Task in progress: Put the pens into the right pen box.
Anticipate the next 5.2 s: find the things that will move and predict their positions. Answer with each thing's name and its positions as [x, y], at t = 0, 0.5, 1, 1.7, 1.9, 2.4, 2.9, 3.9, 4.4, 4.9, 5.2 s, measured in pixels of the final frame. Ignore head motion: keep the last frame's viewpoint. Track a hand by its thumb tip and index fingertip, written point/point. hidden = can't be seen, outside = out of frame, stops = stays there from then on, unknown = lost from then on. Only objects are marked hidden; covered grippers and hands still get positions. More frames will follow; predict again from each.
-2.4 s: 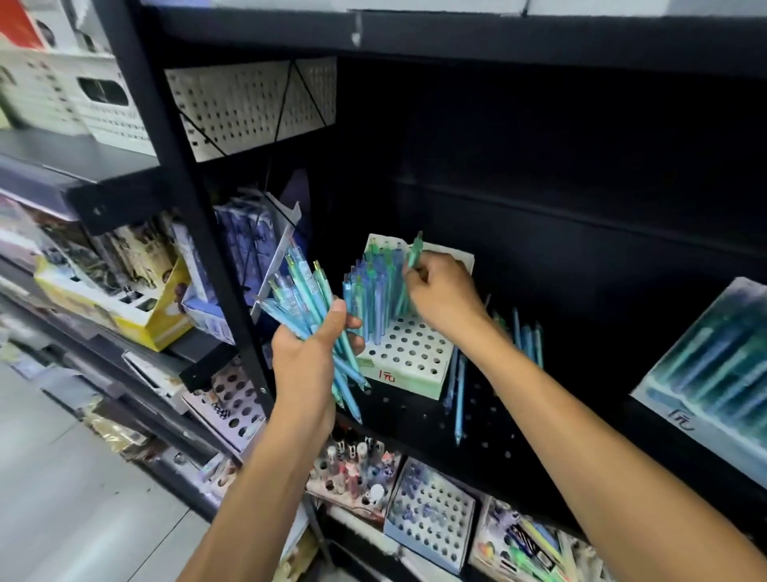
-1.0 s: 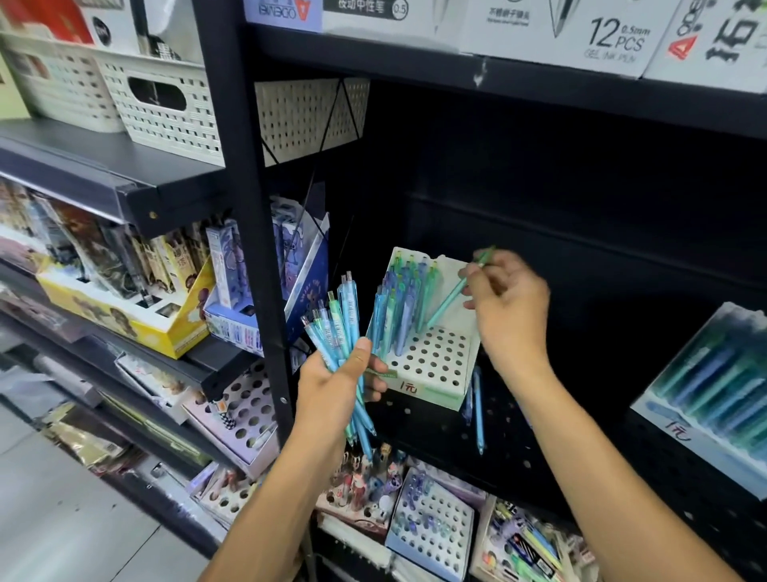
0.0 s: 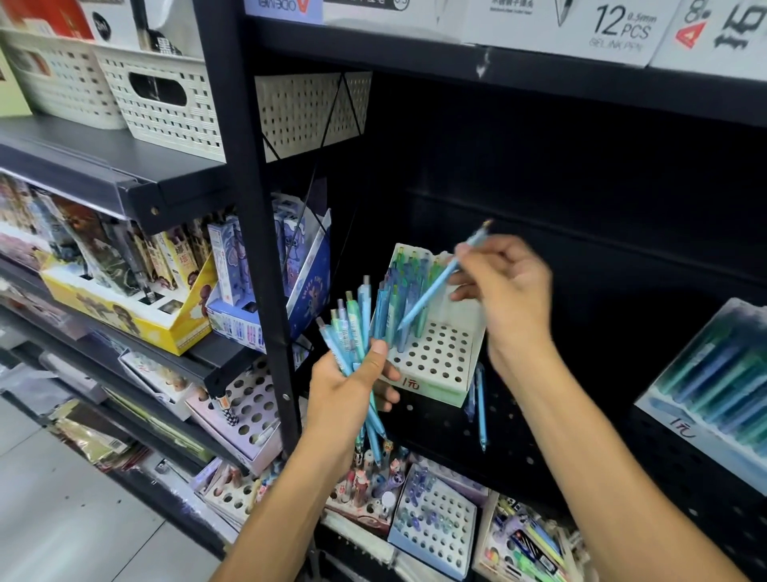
bunch of blue and green pens: [357, 362] [354, 359] [379, 369] [354, 367] [359, 367] [348, 377] [339, 375] [374, 375] [368, 375] [348, 399] [354, 397]
light blue gel pen: [441, 278] [426, 314] hidden hidden hidden hidden hidden hidden hidden hidden hidden
light blue gel pen: hidden hidden [406, 314] [419, 324] [417, 325] hidden hidden hidden hidden hidden hidden
green gel pen: hidden hidden hidden hidden hidden [455, 291] [418, 317] [404, 321] [397, 323] stops
light blue gel pen: hidden hidden hidden hidden hidden hidden hidden [383, 344] [418, 314] [423, 331] [411, 332]
left hand: [378, 342]/[382, 348] [378, 339]/[380, 350] [411, 354]/[415, 358] [376, 340]/[377, 361] [384, 342]/[388, 356] [368, 350]/[376, 356] [362, 344]/[368, 354] [412, 360]/[407, 365] [407, 361]/[393, 374] [353, 359]/[355, 351] [358, 349]/[360, 338]
right hand: [463, 251]/[472, 249] [426, 303]/[436, 298] [411, 292]/[407, 293] [414, 312]/[421, 319] [420, 302]/[430, 317] [468, 277]/[463, 271] [423, 304]/[423, 304] [381, 311]/[395, 317] [463, 253]/[465, 260] [441, 298]/[448, 299] [409, 302]/[425, 305]

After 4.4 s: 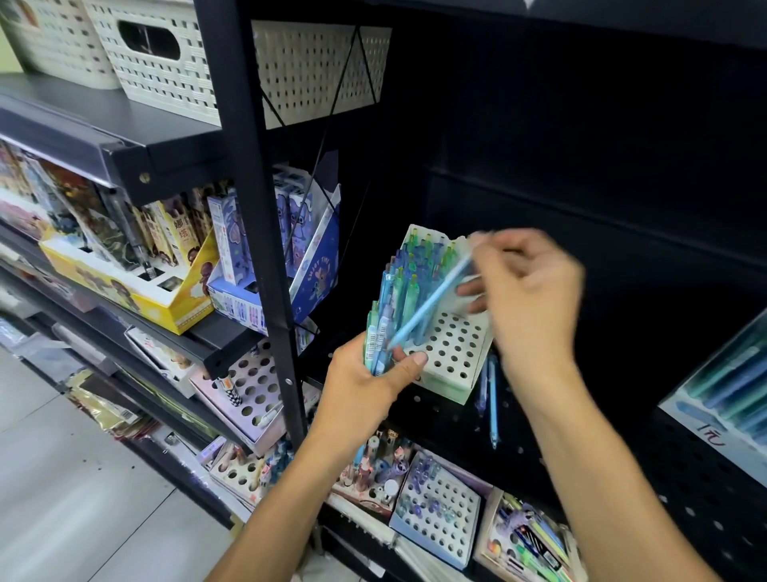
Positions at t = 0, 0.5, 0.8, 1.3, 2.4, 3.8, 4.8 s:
bunch of blue and green pens: [375, 366] [353, 389] [359, 387] [363, 364] [367, 341] [410, 351] [344, 314]
light blue gel pen: [431, 302] [436, 321] [423, 322] [423, 322] hidden hidden hidden
light blue gel pen: hidden hidden hidden [384, 385] [460, 267] hidden hidden
light blue gel pen: hidden hidden hidden hidden hidden [421, 342] [456, 290]
left hand: [418, 352]/[401, 366] [360, 347]/[362, 339] [365, 337]/[368, 326] [368, 319]/[373, 310] [378, 316]/[394, 305] [438, 324]/[460, 348] [360, 309]/[377, 301]
right hand: [485, 237]/[487, 245] [457, 285]/[465, 288] [422, 289]/[439, 293] [396, 419]/[398, 413] [459, 264]/[468, 239] [424, 296]/[422, 290] [469, 251]/[472, 242]

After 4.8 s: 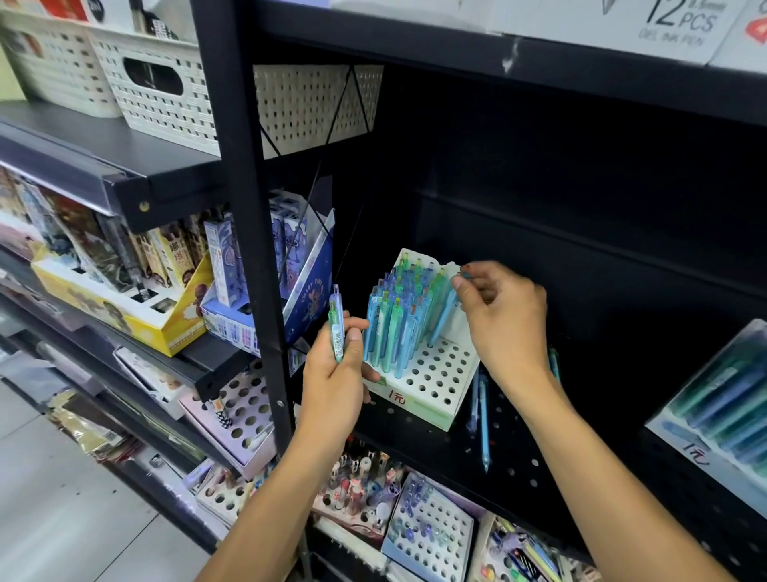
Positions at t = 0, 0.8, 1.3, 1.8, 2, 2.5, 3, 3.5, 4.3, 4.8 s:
violet-blue gel pen: hidden [435, 308] [448, 311] [455, 315] [437, 326] [437, 323] [438, 320] hidden hidden hidden
green gel pen: hidden [375, 334] [343, 338] [348, 340] [353, 339] [407, 348] [461, 323] [439, 328] hidden hidden
left hand: [352, 331]/[369, 323] [391, 357]/[410, 324] [361, 356]/[382, 321] [369, 356]/[389, 325] [374, 353]/[394, 324] [423, 358]/[450, 320] [442, 386]/[353, 301] [443, 400]/[354, 305] [434, 394]/[414, 343] [483, 422]/[495, 408]
right hand: [459, 274]/[461, 266] [469, 273]/[470, 265] [465, 288]/[467, 280] [471, 287]/[475, 282] [440, 306]/[443, 298] [406, 323]/[404, 305] [483, 276]/[485, 276] [444, 281]/[446, 281] [496, 398]/[494, 398] [552, 412]/[563, 414]

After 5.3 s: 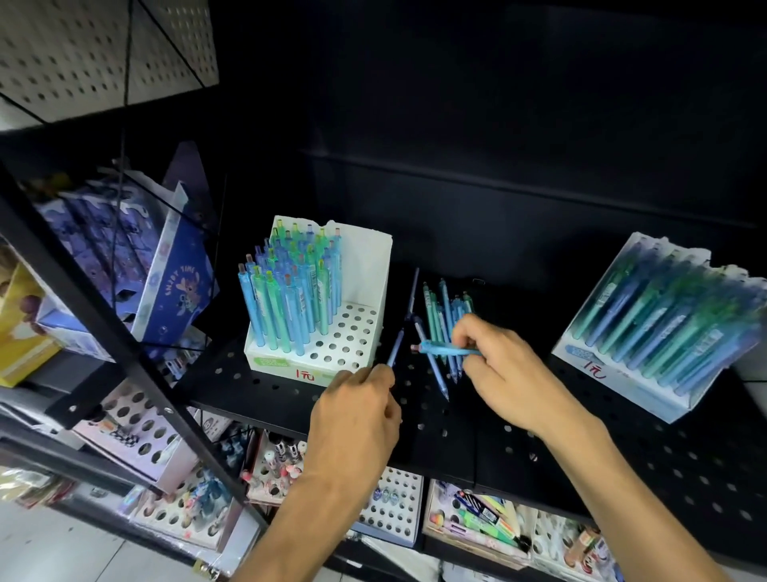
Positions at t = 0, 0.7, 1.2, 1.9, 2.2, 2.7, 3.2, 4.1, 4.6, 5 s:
bunch of mostly blue pens: [395, 350] [370, 337] [379, 382] [401, 381] [402, 376] [404, 376] [418, 380] [396, 376] [406, 373] [431, 363]
light blue gel pen: [448, 350] [388, 353] hidden hidden hidden hidden hidden hidden hidden hidden
green gel pen: hidden hidden hidden [478, 332] [476, 331] [491, 336] [437, 384] hidden hidden hidden
pair of blue gel pens: hidden hidden hidden hidden hidden hidden [465, 338] [457, 337] [476, 354] [470, 385]
left hand: [387, 391]/[395, 380] [388, 340]/[397, 321] [355, 340]/[380, 345] [410, 343]/[425, 346] [419, 359]/[428, 340] [445, 343]/[442, 342] [428, 345]/[442, 339] [404, 333]/[412, 342] [428, 336]/[422, 346] [474, 335]/[462, 343]
right hand: [467, 358]/[456, 357] [363, 380]/[353, 372] [434, 353]/[452, 364] [473, 326]/[476, 349] [477, 336]/[485, 345] [474, 354]/[483, 359] [477, 363]/[494, 374] [451, 328]/[467, 343] [469, 362]/[494, 356] [442, 374]/[451, 385]

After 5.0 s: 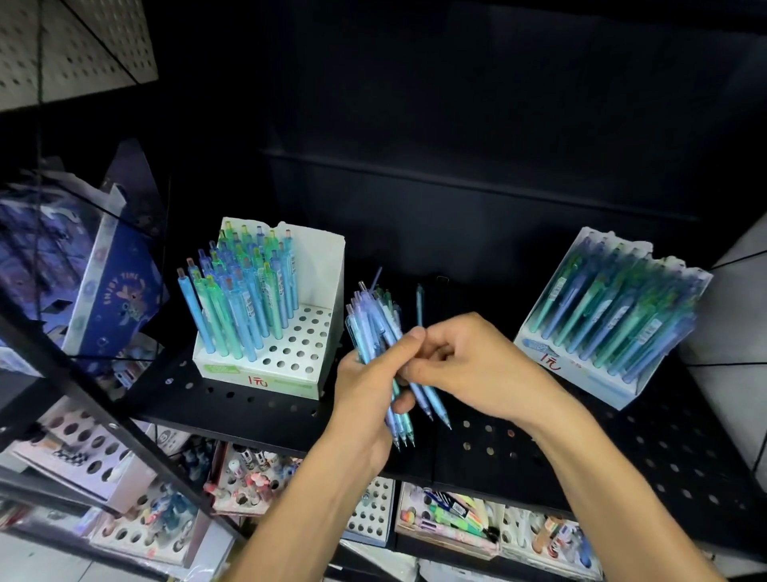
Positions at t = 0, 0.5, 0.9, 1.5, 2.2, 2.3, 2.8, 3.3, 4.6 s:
bunch of mostly blue pens: [383, 364] [361, 369] [362, 368] [346, 381] [351, 380] [351, 379] [372, 368] [306, 363] [171, 389]
light blue gel pen: [419, 307] [414, 312] [390, 343] hidden hidden hidden hidden hidden hidden
few green and blue pens: [391, 327] [391, 327] [393, 330] [395, 334] [402, 321] [409, 319] [370, 325] hidden hidden
violet-blue gel pen: [376, 281] [376, 281] [376, 281] [376, 281] [376, 281] [376, 281] [376, 281] [376, 281] [260, 317]
left hand: [425, 334]/[416, 342] [379, 332]/[380, 341] [402, 330]/[378, 346] [369, 352]/[362, 359] [372, 355]/[363, 344] [373, 353]/[367, 340] [406, 327]/[399, 345] [328, 330]/[311, 339] [184, 352]/[171, 354]
right hand: [393, 375]/[403, 386] [415, 327]/[430, 332] [385, 377]/[393, 388] [380, 327]/[406, 321] [428, 346]/[421, 330] [423, 332]/[424, 336] [394, 356]/[392, 367] [390, 319]/[351, 297] [274, 281]/[271, 274]

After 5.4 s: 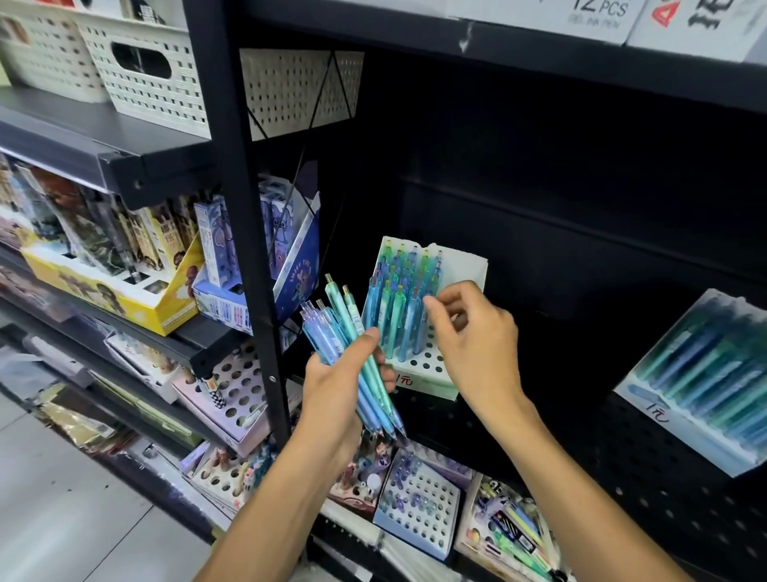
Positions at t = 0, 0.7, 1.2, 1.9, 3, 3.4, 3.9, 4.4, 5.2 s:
bunch of mostly blue pens: [352, 360] [343, 366] [355, 364] [397, 381] [391, 373] [414, 371] [396, 366] [372, 370] [384, 374]
green gel pen: [354, 314] [458, 314] [424, 331] hidden hidden hidden hidden hidden hidden
green gel pen: [345, 322] [345, 328] [359, 326] [491, 274] [443, 289] [446, 288] [449, 287] [449, 287] hidden
violet-blue gel pen: hidden hidden hidden hidden hidden [426, 359] [474, 285] [460, 294] [445, 300]
left hand: [380, 335]/[375, 343] [373, 338]/[365, 343] [388, 341]/[373, 342] [437, 366]/[432, 364] [430, 356]/[424, 355] [457, 357]/[448, 354] [433, 350]/[434, 345] [409, 350]/[411, 345] [425, 357]/[424, 353]
right hand: [428, 298]/[435, 306] [463, 288]/[470, 276] [411, 321]/[425, 323] [536, 218]/[530, 219] [456, 257]/[455, 251] [423, 325]/[419, 306] [516, 242]/[523, 232] [475, 262]/[481, 247] [455, 266]/[459, 262]

